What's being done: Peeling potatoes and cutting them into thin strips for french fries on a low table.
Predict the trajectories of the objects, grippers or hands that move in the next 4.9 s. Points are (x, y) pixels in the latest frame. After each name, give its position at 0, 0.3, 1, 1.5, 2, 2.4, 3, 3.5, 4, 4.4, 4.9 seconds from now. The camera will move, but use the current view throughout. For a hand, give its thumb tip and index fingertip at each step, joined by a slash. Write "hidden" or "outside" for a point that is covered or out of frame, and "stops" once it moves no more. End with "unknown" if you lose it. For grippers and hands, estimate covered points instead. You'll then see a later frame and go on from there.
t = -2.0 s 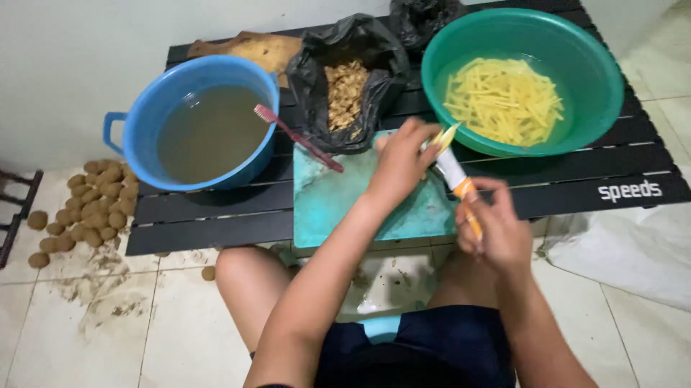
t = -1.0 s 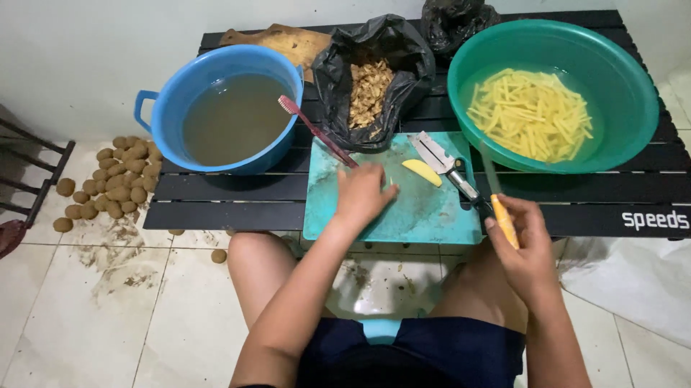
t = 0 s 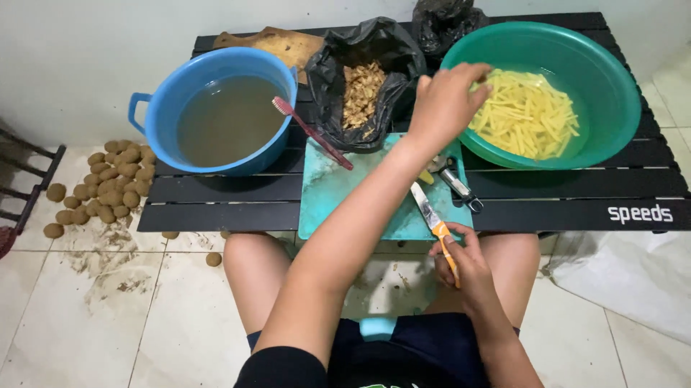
knife with orange handle: (436, 224) (462, 229) (465, 230) (389, 240) (380, 244) (381, 243) (385, 244) (380, 239) (377, 232) (379, 229) (385, 236)
peeled potato slice: (426, 176) (428, 179) (417, 183) (362, 211) stops
left hand: (487, 89)/(486, 71) (420, 164)/(420, 153) (408, 187)/(409, 179) (361, 221)/(361, 213) (364, 220)/(362, 217) stops
right hand: (452, 239)/(446, 224) (475, 246)/(472, 233) (477, 249)/(475, 235) (393, 268)/(394, 248) (384, 265)/(382, 253) (386, 264)/(383, 253) (389, 263)/(388, 253) (386, 258)/(384, 249) (381, 250)/(381, 239) (381, 246)/(382, 235) (386, 256)/(387, 245)

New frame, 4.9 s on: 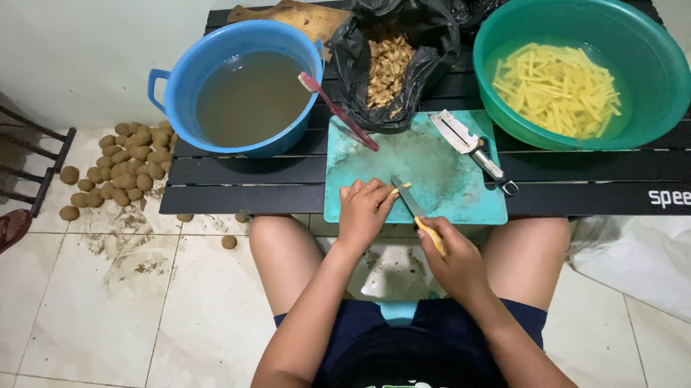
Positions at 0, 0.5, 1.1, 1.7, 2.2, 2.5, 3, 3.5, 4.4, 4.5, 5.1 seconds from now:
knife with orange handle: (418, 214) (420, 213) (420, 207) (440, 205) (417, 208) (414, 207) (414, 207) (425, 197) (421, 151) (426, 159) (459, 210)
small potato scrap: hidden hidden hidden hidden hidden hidden hidden (414, 172) (399, 114) stops
left hand: (398, 196)/(395, 194) (397, 196)/(395, 195) (398, 197)/(397, 194) (386, 189)/(387, 185) (386, 194)/(385, 190) (387, 193)/(386, 189) (386, 192)/(384, 188) (386, 192)/(383, 177) (387, 195)/(385, 182) (387, 195)/(385, 182) (389, 205)/(389, 199)
right hand: (420, 235)/(420, 224) (422, 234)/(423, 221) (430, 226)/(426, 218) (459, 220)/(454, 207) (430, 224)/(424, 212) (425, 226)/(419, 213) (421, 225)/(419, 215) (421, 224)/(430, 205) (440, 154)/(437, 149) (446, 162)/(443, 158) (471, 226)/(474, 214)

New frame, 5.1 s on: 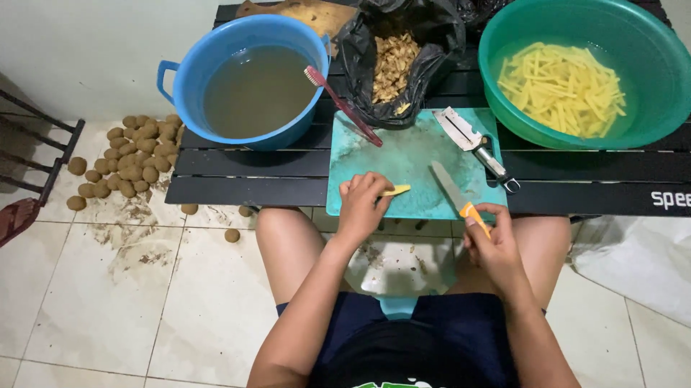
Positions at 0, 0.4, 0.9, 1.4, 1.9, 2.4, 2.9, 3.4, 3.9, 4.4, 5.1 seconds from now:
knife with orange handle: (462, 205) (435, 210) (438, 209) (459, 211) (444, 219) (432, 215) (415, 188) (407, 185) (405, 184) (414, 199) (430, 221)
peeled potato slice: (395, 190) (388, 175) (386, 176) (396, 188) (391, 180) (394, 181) stops
left hand: (392, 198)/(392, 193) (383, 193)/(388, 198) (391, 187)/(383, 174) (389, 196)/(394, 183) (374, 177)/(374, 163) (386, 178)/(387, 170) (393, 179)/(389, 168) stops
right hand: (473, 221)/(476, 209) (445, 225)/(444, 214) (446, 226)/(446, 215) (473, 225)/(472, 216) (453, 240)/(455, 222) (441, 234)/(441, 218) (423, 210)/(422, 194) (415, 203)/(409, 189) (413, 203)/(409, 190) (425, 228)/(422, 204) (441, 252)/(441, 230)

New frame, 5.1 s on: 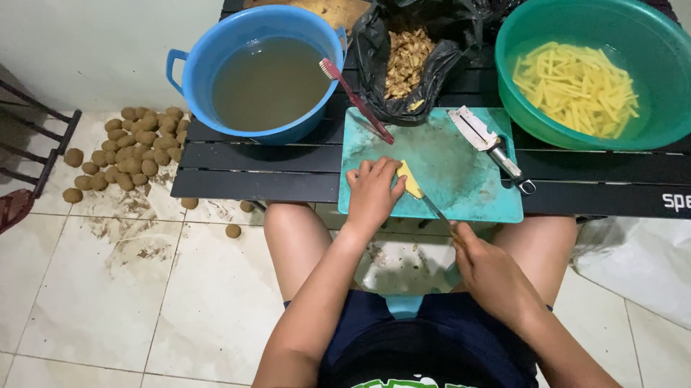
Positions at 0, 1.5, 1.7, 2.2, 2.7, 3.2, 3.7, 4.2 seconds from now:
knife with orange handle: (444, 220) (420, 188) (422, 189) (419, 187) (439, 223) (456, 209) (422, 194) (422, 195)
left hand: (403, 179)/(397, 164) (404, 180)/(398, 170) (405, 180)/(399, 171) (406, 180)/(399, 172) (403, 182)/(398, 174) stops
right hand: (455, 252)/(454, 230) (428, 210)/(421, 193) (429, 211)/(421, 194) (429, 212)/(421, 192) (453, 254)/(447, 241) (463, 234)/(459, 213) (430, 213)/(423, 198) (435, 221)/(430, 201)

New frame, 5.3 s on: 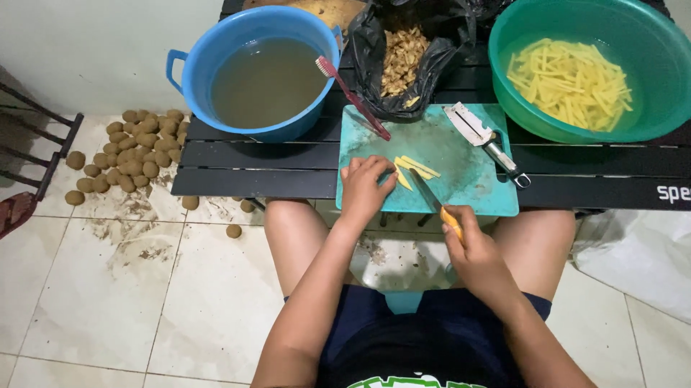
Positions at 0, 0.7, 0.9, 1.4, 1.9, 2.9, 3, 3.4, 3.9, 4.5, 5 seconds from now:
knife with orange handle: (438, 208) (416, 189) (413, 189) (429, 213) (441, 210) (446, 200) (440, 201) (434, 198) (448, 194) (467, 203) (477, 204)
peeled potato slice: (403, 178) (403, 180) (401, 179) (400, 178) (401, 180) (405, 175) (404, 176) (407, 172) (414, 167) hidden hidden
left hand: (397, 179)/(395, 174) (398, 179)/(394, 177) (398, 179)/(394, 177) (398, 179)/(393, 178) (398, 178)/(393, 177) (394, 176)/(394, 163) (394, 177)/(394, 163) (395, 176)/(395, 163) (430, 156)/(418, 162) (531, 45)/(524, 48) (513, 101)/(521, 85)
right hand: (446, 230)/(443, 213) (426, 212)/(421, 196) (420, 218)/(420, 196) (440, 243)/(437, 227) (449, 229)/(446, 212) (459, 208)/(455, 195) (451, 207)/(448, 195) (446, 206)/(443, 195) (464, 205)/(458, 190) (487, 215)/(475, 202) (496, 213)/(483, 201)

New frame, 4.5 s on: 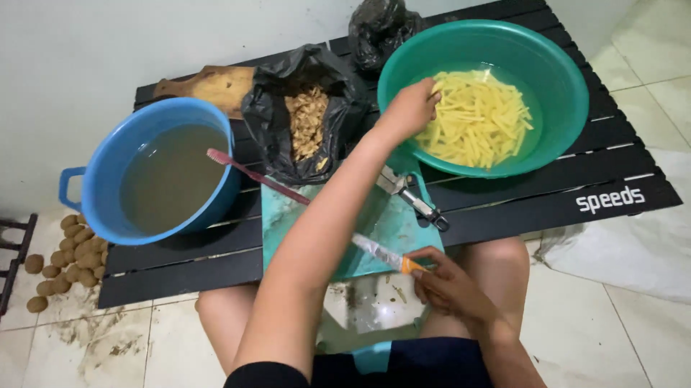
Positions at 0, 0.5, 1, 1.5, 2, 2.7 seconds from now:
knife with orange handle: (399, 263) (415, 258) (419, 255) (418, 255) (426, 253) (490, 241)
left hand: (437, 98)/(433, 100) (444, 140)/(450, 122) (490, 96)/(469, 102) (486, 108)/(484, 71) (470, 141)/(464, 128) (514, 155)/(527, 130)
right hand: (419, 274)/(408, 260) (432, 267)/(421, 253) (436, 266)/(425, 253) (436, 267)/(427, 253) (443, 266)/(433, 252) (502, 262)/(501, 242)

